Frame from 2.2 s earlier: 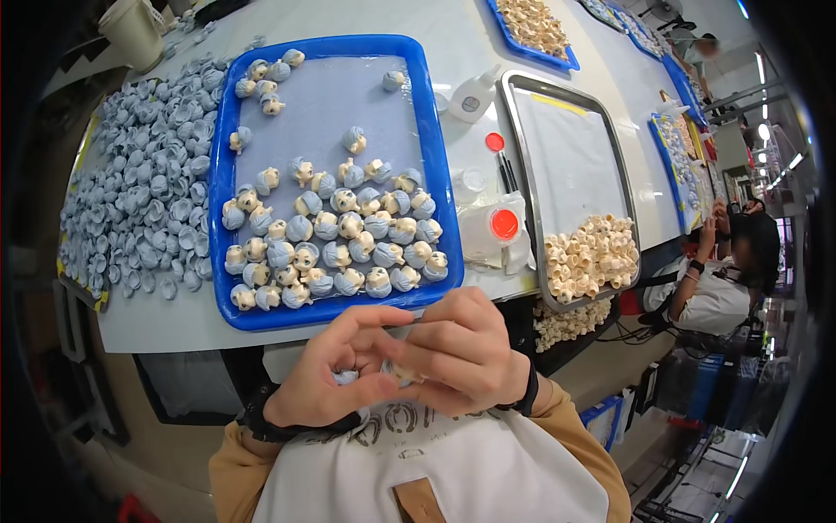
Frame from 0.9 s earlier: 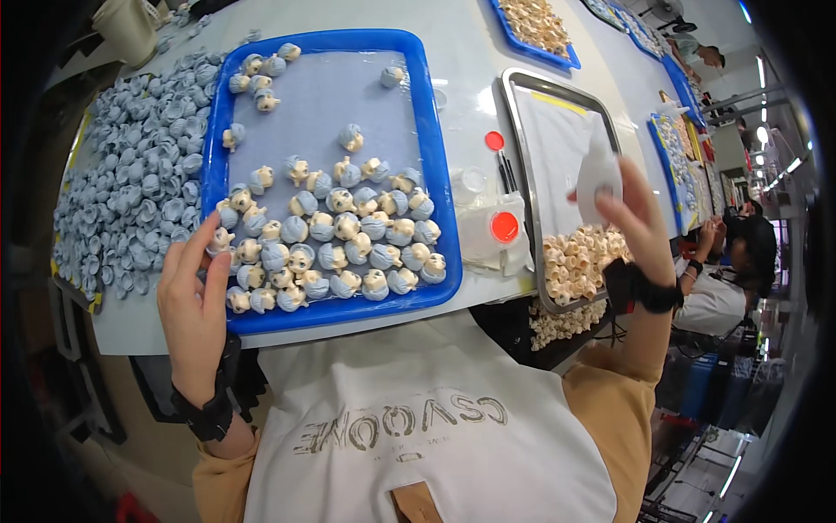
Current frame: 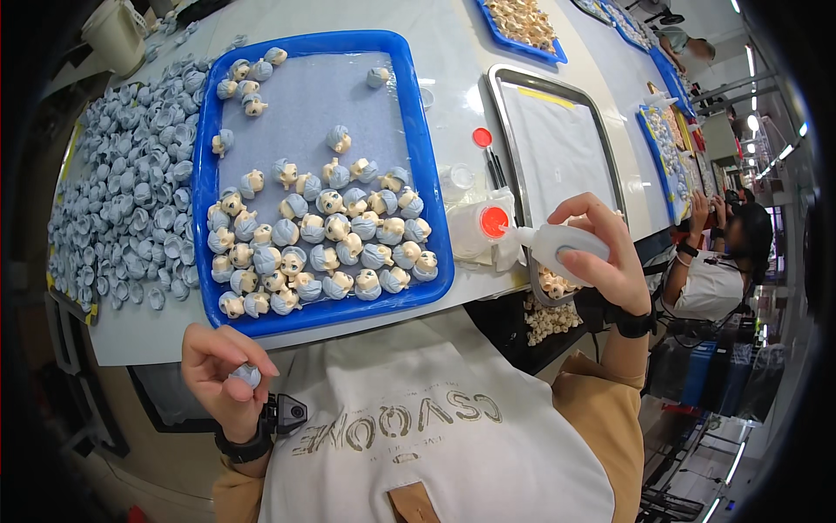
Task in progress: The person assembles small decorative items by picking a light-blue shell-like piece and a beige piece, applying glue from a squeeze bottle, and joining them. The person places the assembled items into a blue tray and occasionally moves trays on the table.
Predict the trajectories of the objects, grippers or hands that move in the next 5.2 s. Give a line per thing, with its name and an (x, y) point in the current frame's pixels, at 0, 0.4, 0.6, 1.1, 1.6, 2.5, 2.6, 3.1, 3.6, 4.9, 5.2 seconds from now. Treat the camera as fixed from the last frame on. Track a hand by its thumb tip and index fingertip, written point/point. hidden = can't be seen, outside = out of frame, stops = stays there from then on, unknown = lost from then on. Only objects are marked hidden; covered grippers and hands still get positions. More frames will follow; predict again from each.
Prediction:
white glue squeeze bottle: (564, 246) (565, 248) (566, 248) (563, 252) (545, 257) (458, 111) stops
light-blue shell piece: (246, 377) (239, 352) (235, 329) (224, 316) (215, 317) (256, 338) (256, 334) (346, 366) hidden (354, 341) (370, 339)
beige doll face piece: hidden hidden hidden hidden hidden hidden hidden hidden hidden (511, 231) (458, 323)
left hand: (237, 394)/(234, 354) (238, 369)/(238, 344) (239, 345)/(234, 313) (227, 328)/(195, 275) (218, 330)/(188, 282) (253, 356)/(250, 308) (254, 353)/(250, 305) (342, 385)/(351, 351) (350, 367)/(360, 339) (350, 363)/(349, 317) (364, 362)/(357, 313)
right hand: (571, 258)/(558, 221) (571, 259)/(563, 217) (572, 258)/(565, 214) (568, 264)/(561, 224) (550, 276)/(545, 247) (612, 192)/(616, 188) (601, 213)/(604, 208) (496, 460)/(495, 424) (376, 397)/(381, 381) (515, 240)/(519, 224) (467, 331)/(474, 307)

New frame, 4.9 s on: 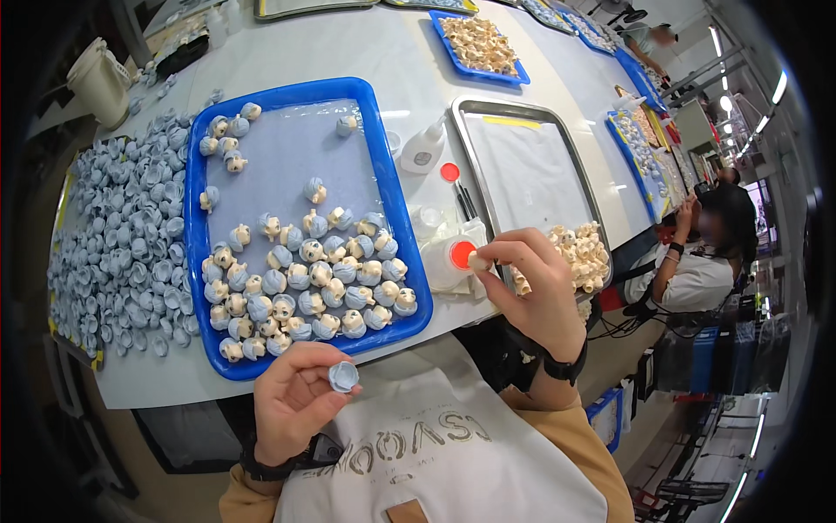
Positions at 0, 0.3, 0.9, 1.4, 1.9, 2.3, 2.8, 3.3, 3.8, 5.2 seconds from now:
metal tray with yellow tape: (72, 261) (72, 261) (72, 261) (72, 261) (72, 261) (72, 261) (72, 261) (72, 261) (72, 261) (49, 268)
heap of light-blue shell pieces: (124, 238) (124, 238) (124, 238) (124, 238) (124, 238) (124, 238) (124, 238) (124, 238) (124, 238) (50, 270)
light-blue shell piece: (344, 377) (358, 374) (356, 380) (329, 386) hidden hidden hidden hidden hidden hidden
beige doll face piece: (479, 261) (434, 353) (362, 379) (334, 386) hidden hidden hidden hidden hidden hidden
light-blue shell piece: hidden hidden hidden hidden hidden (143, 342) (147, 358) (151, 365) hidden hidden
left hand: (342, 397)/(337, 356) (355, 395)/(344, 352) (346, 389)/(334, 328) (332, 395)/(316, 338) (186, 364)/(145, 322) (180, 349)/(126, 325) (157, 349)/(141, 346) (161, 359)/(123, 334) (63, 378)/(67, 372) (49, 350)/(53, 332)
right hand: (485, 270)/(486, 255) (444, 360)/(444, 338) (369, 401)/(358, 361) (368, 419)/(336, 361) (410, 389)/(401, 334) (399, 387)/(385, 338) (394, 390)/(371, 354) (371, 397)/(345, 373) (335, 415)/(315, 382) (319, 393)/(298, 377)

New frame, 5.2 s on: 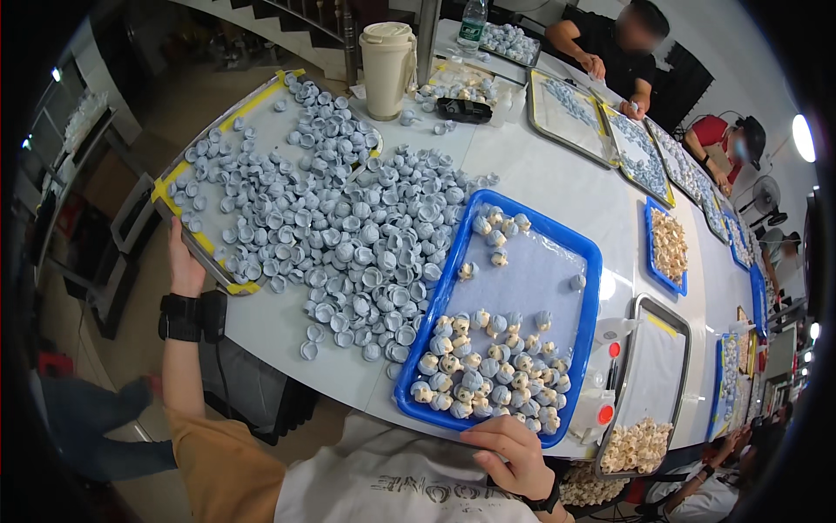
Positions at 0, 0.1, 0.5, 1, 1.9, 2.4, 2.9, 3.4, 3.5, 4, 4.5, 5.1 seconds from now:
metal tray with yellow tape: (261, 177) (261, 177) (255, 182) (245, 184) (255, 170) (251, 170) (259, 163) (279, 176) (293, 177) (302, 188) (332, 211) (379, 242)
heap of light-blue shell pieces: (327, 216) (327, 217) (326, 224) (305, 226) (304, 199) (305, 201) (320, 204) (337, 209) (342, 216) stops
left hand: (175, 214)/(190, 204) (175, 216)/(187, 205) (173, 227)/(185, 216) (172, 224)/(190, 209) (170, 254)/(195, 235) (203, 301)/(214, 278) (215, 315)/(219, 294) (224, 319)/(243, 294) (227, 320)/(244, 294) (238, 315)/(238, 302) (257, 318)/(244, 312) (253, 325)/(254, 296)
right hand: (474, 454)/(467, 437) (473, 454)/(466, 438) (475, 456)/(467, 440) (378, 195)/(371, 176) (372, 88)/(359, 110) (389, 88)/(369, 102) (393, 87)/(381, 100) (405, 83)/(385, 96) (411, 84)/(391, 95) (417, 86)/(398, 107) (402, 91)/(395, 109) (414, 109)/(407, 118)

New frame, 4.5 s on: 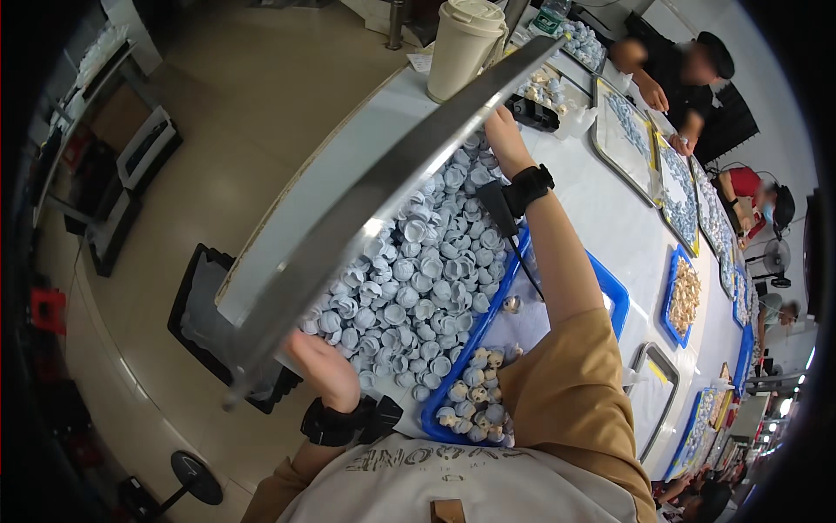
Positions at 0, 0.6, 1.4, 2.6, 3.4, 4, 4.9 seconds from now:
metal tray with yellow tape: (379, 209) (421, 248) (365, 191) (355, 158) (288, 136) (302, 141) (303, 145)
left hand: (285, 327)/(265, 307) (280, 334)/(280, 294) (258, 295)/(260, 274) (251, 274)/(253, 267) (230, 261)/(238, 263) (238, 259)/(248, 268) (240, 267)/(241, 264)
right hand: (482, 86)/(464, 99) (485, 104)/(471, 109) (463, 96)/(452, 101) (522, 188)/(524, 182) (461, 165)/(460, 157) (471, 122)/(470, 128) (530, 135)/(524, 124)

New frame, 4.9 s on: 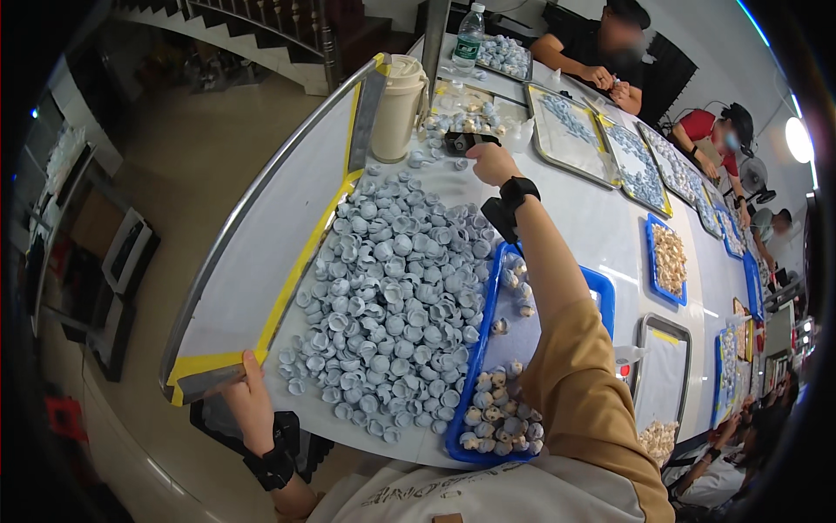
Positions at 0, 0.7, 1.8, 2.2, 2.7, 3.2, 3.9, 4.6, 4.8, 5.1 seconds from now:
metal tray with yellow tape: (274, 235) (266, 238) (276, 232) (260, 231) (165, 200) (461, 220) (543, 262) (542, 241) (581, 224) (585, 237)
left hand: (248, 355)/(248, 353) (242, 354)/(248, 355) (246, 351)/(258, 361) (229, 345)/(241, 355) (190, 387)/(211, 373) (245, 366)/(306, 322) outside/(271, 402) (489, 276)/(499, 244) (568, 215)/(571, 221) (578, 237)/(578, 246)
right hand: (474, 165)/(467, 156) (406, 173)/(402, 171) (390, 247)/(391, 237) (389, 173)/(399, 139) (335, 336)/(350, 246) (470, 385)/(414, 370) (539, 406)/(500, 401) outside/(453, 492) (499, 511)/(470, 491) (516, 494)/(491, 482)

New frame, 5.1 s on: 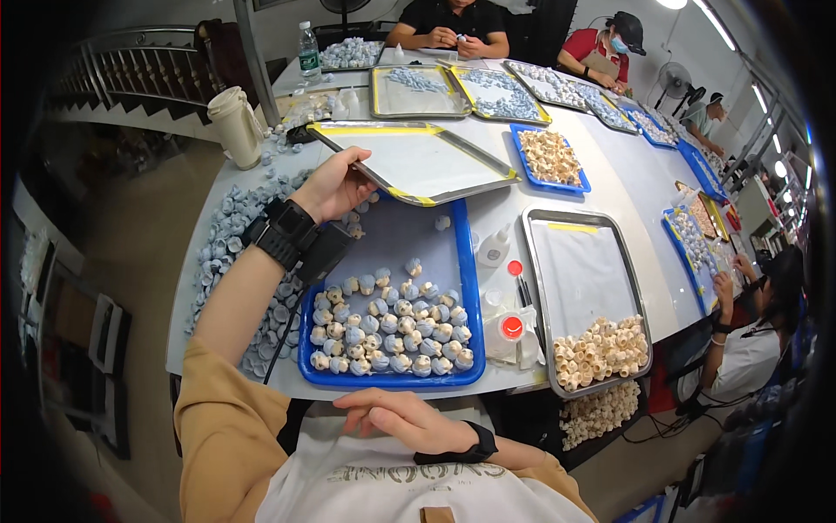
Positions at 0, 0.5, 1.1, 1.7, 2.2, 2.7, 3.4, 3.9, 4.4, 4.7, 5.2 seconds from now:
metal tray with yellow tape: (415, 160) (427, 183) stops
light-blue shell piece: hidden hidden hidden (191, 345) (196, 341) (195, 344) (179, 346) (181, 347) (180, 349) (243, 399) (378, 384)
beige doll face piece: hidden hidden hidden hidden (621, 324) (630, 308) (645, 309) (645, 318) (640, 318) (649, 344) (448, 384)
left hand: (366, 150)/(375, 158) (375, 194)/(370, 191) (234, 353)/(206, 318) (199, 337)/(186, 327) (203, 331)/(192, 325) (198, 329)/(195, 329) (183, 331)/(188, 335) (184, 328)/(188, 339) (181, 331)/(189, 343) (225, 364)/(255, 390) (399, 390)/(399, 384)
right hand: (370, 413)/(342, 401) (373, 414)/(349, 405) (516, 402)/(494, 391) (642, 319)/(642, 310) (611, 325)/(612, 321) (634, 304)/(633, 298) (648, 316)/(653, 297) (646, 323)/(648, 309) (648, 321)/(644, 307) (653, 348)/(653, 327) (444, 403)/(449, 369)

